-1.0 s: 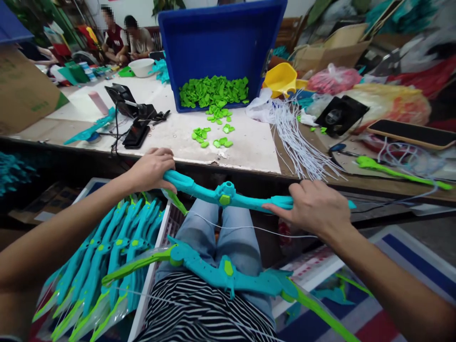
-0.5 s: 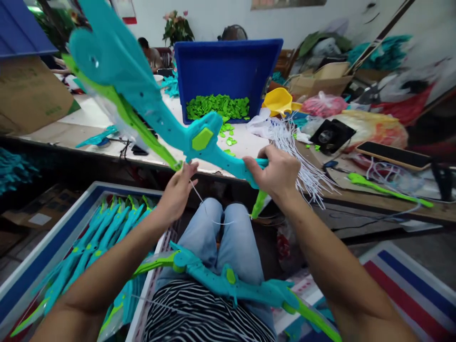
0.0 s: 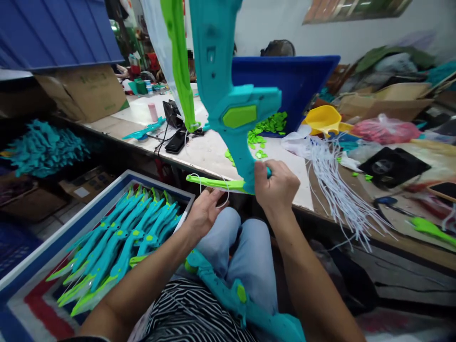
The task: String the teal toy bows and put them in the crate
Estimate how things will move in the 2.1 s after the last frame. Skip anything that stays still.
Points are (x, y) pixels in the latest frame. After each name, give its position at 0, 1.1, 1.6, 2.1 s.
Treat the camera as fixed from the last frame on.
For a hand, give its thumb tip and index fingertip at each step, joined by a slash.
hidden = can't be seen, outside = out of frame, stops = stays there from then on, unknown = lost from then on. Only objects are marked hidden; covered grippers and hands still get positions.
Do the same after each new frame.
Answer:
teal toy bow with green limbs: (239, 297) (239, 297) (236, 293) (249, 259)
right hand: (251, 160)/(253, 172) (215, 254)/(217, 247) (268, 297)/(275, 313) (294, 269)/(325, 279)

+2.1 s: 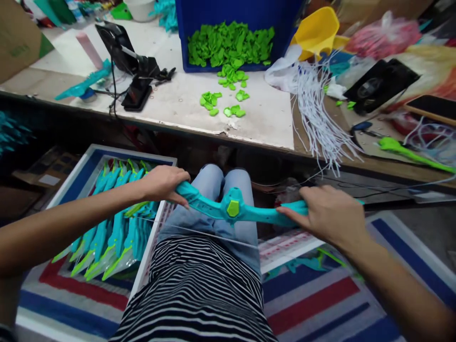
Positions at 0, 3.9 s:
pair of teal and green toy bows: (303, 263) outside
left hand: (189, 210)/(185, 189) (295, 167)/(275, 170)
right hand: (275, 206)/(303, 207) (420, 318)/(413, 323)

